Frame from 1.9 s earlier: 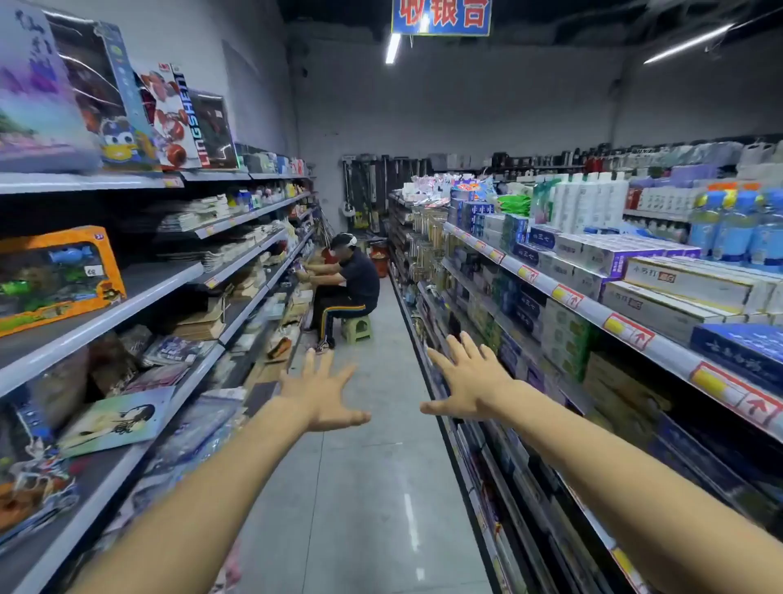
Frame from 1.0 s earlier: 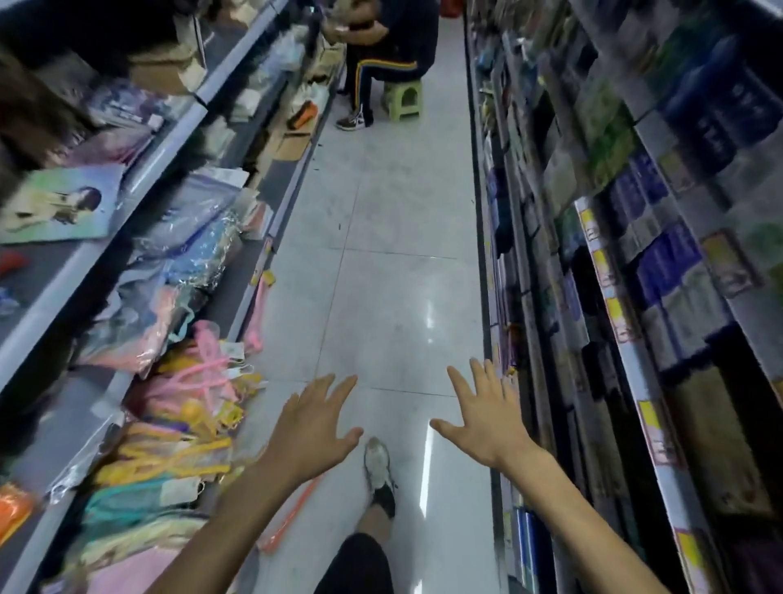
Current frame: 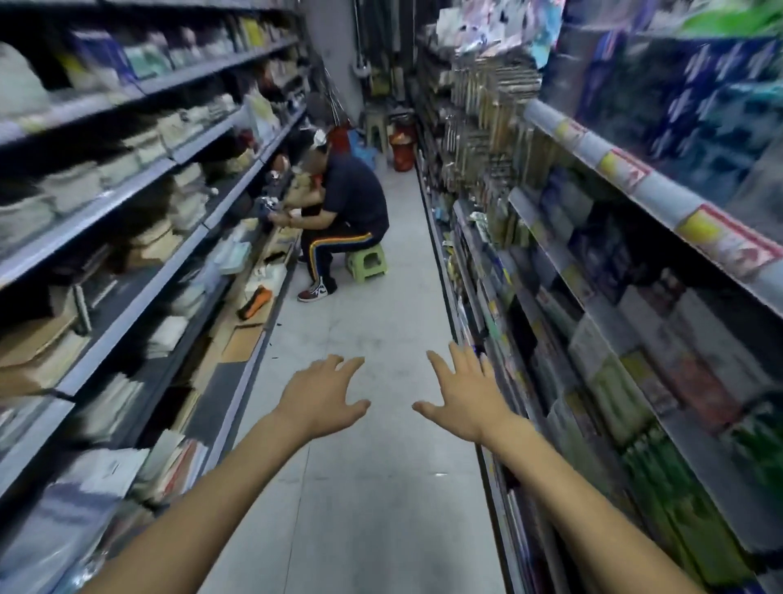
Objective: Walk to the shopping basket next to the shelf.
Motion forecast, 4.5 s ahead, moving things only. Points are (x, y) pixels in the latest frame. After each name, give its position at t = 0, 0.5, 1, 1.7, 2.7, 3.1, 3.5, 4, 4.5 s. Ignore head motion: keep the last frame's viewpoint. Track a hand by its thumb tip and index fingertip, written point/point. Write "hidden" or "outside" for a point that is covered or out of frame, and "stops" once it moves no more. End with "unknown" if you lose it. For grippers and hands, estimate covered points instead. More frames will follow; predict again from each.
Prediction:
left hand: (369, 399)/(362, 353) (366, 250)/(361, 226) (359, 177)/(352, 177) (379, 136)/(376, 126) (389, 107)/(386, 105) (376, 101)/(372, 101) (363, 101)/(360, 105) (361, 96)/(358, 99) (361, 89)/(359, 91)
right hand: (413, 397)/(432, 343) (396, 243)/(403, 216) (395, 168)/(402, 170) (391, 136)/(396, 124) (397, 108)/(404, 103) (389, 104)/(392, 99) (378, 104)/(379, 102) (373, 98)/(375, 96) (369, 86)/(372, 88)

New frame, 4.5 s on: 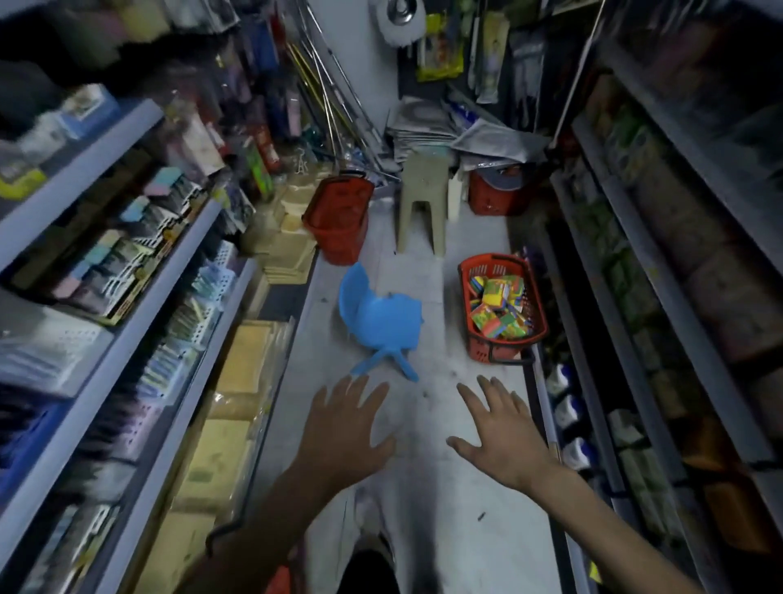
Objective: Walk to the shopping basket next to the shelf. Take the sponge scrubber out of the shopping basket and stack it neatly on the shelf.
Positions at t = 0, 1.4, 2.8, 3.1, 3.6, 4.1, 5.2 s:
red-topped sponge scrubber pack: hidden (480, 322) (480, 322) (480, 322) (480, 322) (480, 321) (498, 305)
left hand: (393, 447)/(378, 405) (506, 190)/(520, 189) (480, 292)/(509, 289) (478, 297)/(504, 298) (478, 293)/(504, 291) (483, 288)/(508, 280) (500, 272)/(502, 278)
right hand: (448, 433)/(462, 381) (525, 209)/(547, 225) (488, 292)/(511, 300) (501, 302)/(508, 310) (492, 297)/(500, 305) (485, 292)/(499, 306) (487, 280)/(507, 297)

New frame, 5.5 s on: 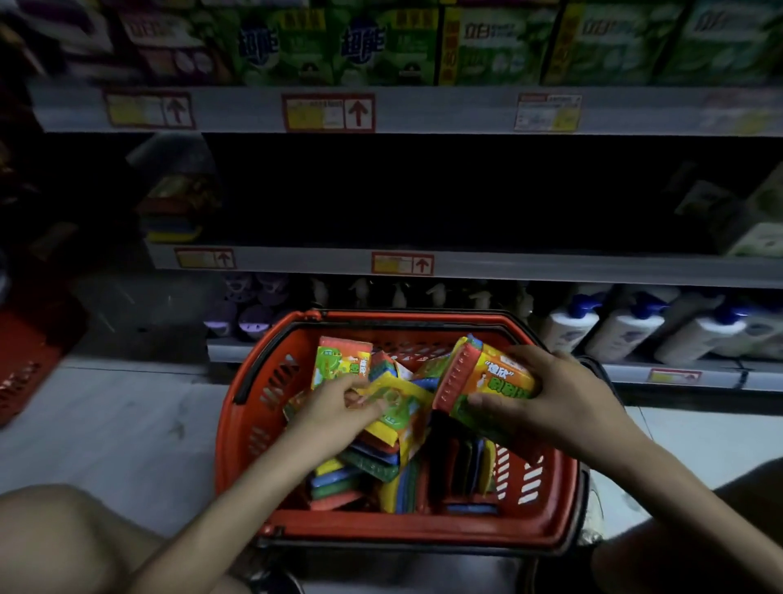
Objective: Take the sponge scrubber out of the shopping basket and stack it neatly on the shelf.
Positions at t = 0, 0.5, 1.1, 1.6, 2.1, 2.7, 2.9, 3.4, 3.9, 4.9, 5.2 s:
red-topped sponge scrubber pack: (341, 365) (343, 371) (355, 357) (327, 313) (270, 295) (191, 268) (208, 240) (213, 203) (210, 197) (201, 198) (199, 199)
red-topped sponge scrubber pack: (485, 387) (455, 398) (453, 399) (447, 375) (399, 377) (288, 405) (276, 385) (255, 332) (246, 305) (244, 299) (250, 296)
yellow-topped sponge scrubber pack: (389, 424) (370, 426) (370, 426) (370, 426) (370, 426) hidden hidden hidden hidden hidden hidden
left hand: (390, 402)/(374, 382) (355, 383)/(313, 379) (356, 360)/(330, 334) (309, 315)/(311, 318) (253, 298)/(252, 314) (170, 284)/(172, 299) (182, 258)/(181, 252) (203, 241)/(196, 207) (198, 237)/(181, 219) (188, 233)/(177, 220) (187, 232)/(179, 219)
right hand: (473, 403)/(503, 349) (439, 389)/(457, 375) (435, 371)/(460, 343) (423, 328)/(427, 333) (346, 307)/(350, 304) (215, 345)/(225, 298) (209, 323)/(227, 283) (216, 270)/(236, 234) (198, 245)/(237, 220) (202, 234)/(223, 213) (210, 232)/(227, 215)

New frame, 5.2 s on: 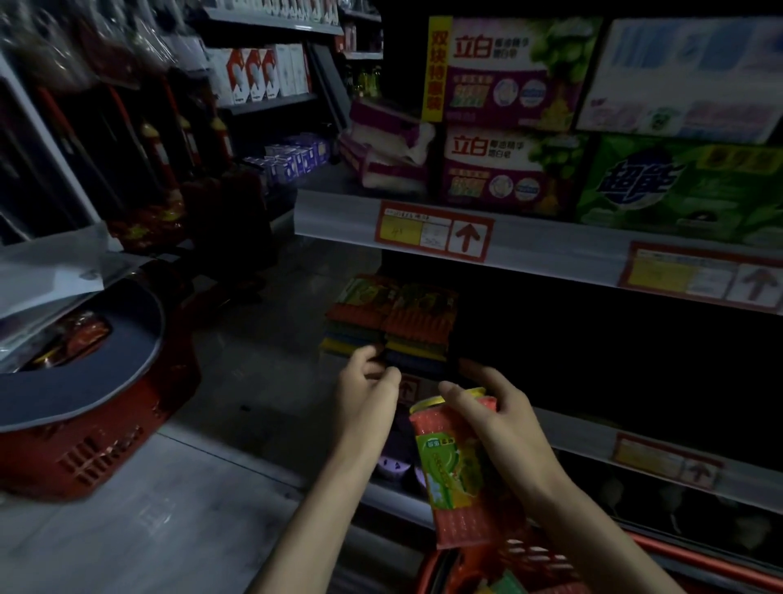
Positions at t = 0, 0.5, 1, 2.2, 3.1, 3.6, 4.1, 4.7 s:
red-topped sponge scrubber pack: (456, 469) (520, 456) (507, 397) (518, 348) (488, 339) (485, 345) (481, 344) (479, 343)
left hand: (392, 361)/(379, 338) (528, 472)/(511, 432) (520, 458)/(477, 418) (494, 414)/(486, 374) (467, 392)/(441, 355) (462, 384)/(439, 352) (457, 383)/(452, 359) (460, 383)/(440, 352)
right hand: (441, 380)/(454, 354) (536, 363)/(519, 389) (586, 455)/(578, 448) (554, 411)/(556, 399) (518, 409)/(536, 360) (506, 416)/(526, 361) (512, 413)/(522, 359) (515, 404)/(526, 359)

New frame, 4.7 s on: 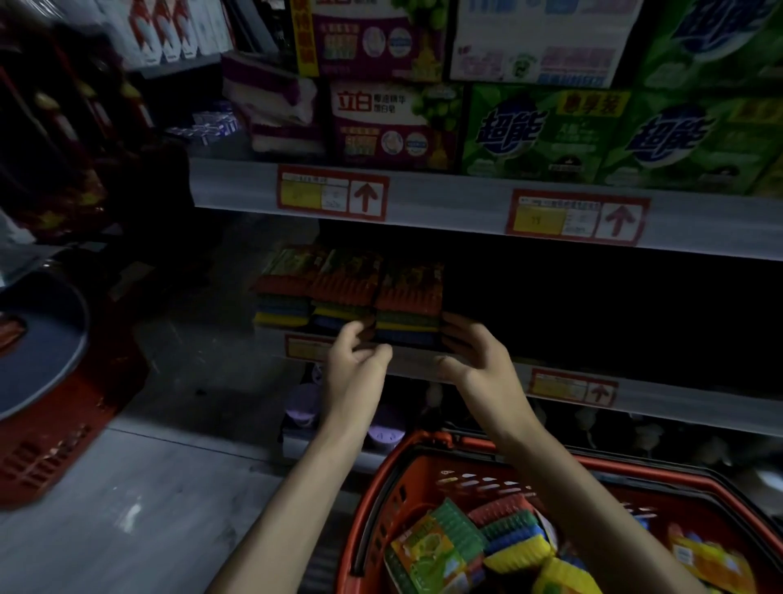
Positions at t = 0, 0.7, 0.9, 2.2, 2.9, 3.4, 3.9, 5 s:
red-topped multicolour sponge scrubber pack: hidden hidden outside outside outside hidden hidden (694, 525)
green-topped sponge scrubber pack: (710, 561) (710, 561) (710, 561) outside (724, 591) (721, 591) (766, 573) outside
left hand: (385, 340)/(366, 314) (482, 479)/(482, 428) (581, 559)/(580, 503) (603, 584)/(540, 544) (534, 563)/(504, 534) outside outside (737, 552)/(753, 540)
right hand: (436, 353)/(445, 311) (544, 496)/(524, 417) outside/(642, 524) outside/(700, 565) outside/(749, 540) outside/(738, 540) outside outside/(778, 517)

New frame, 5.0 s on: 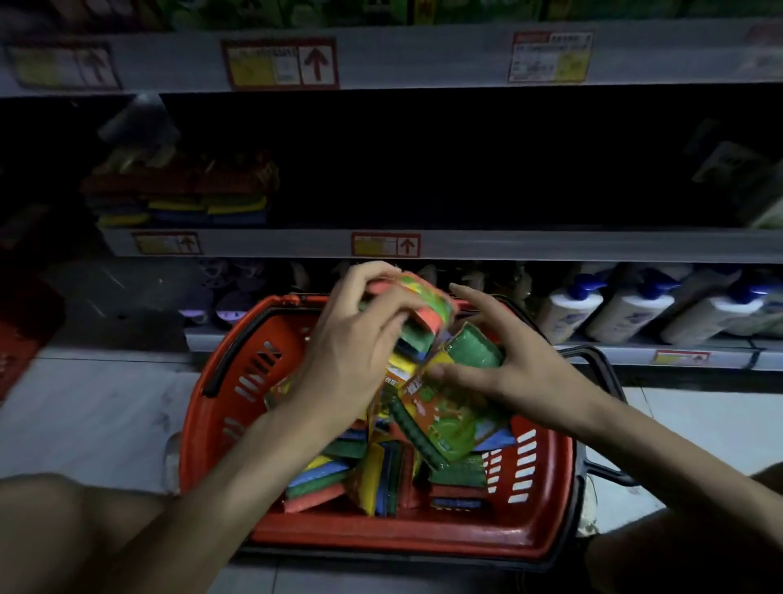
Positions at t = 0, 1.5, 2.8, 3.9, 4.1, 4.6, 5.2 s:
red-topped multicolour sponge scrubber pack: (410, 314) (312, 233) (290, 179) (278, 181) stops
green-topped sponge scrubber pack: (448, 398) (379, 374) (303, 291) (305, 289) (307, 290) (314, 295) (394, 269)
left hand: (399, 314)/(415, 306) (278, 243)/(276, 246) (265, 224)/(258, 202) (254, 220)/(244, 198) (253, 219)/(244, 199) (254, 222)/(254, 202) (310, 241)/(322, 266)
right hand: (433, 375)/(445, 292) (351, 335)/(379, 316) (268, 256)/(325, 199) (273, 253)/(313, 194) (277, 256)/(315, 195) (282, 259)/(321, 192) (382, 244)/(408, 160)

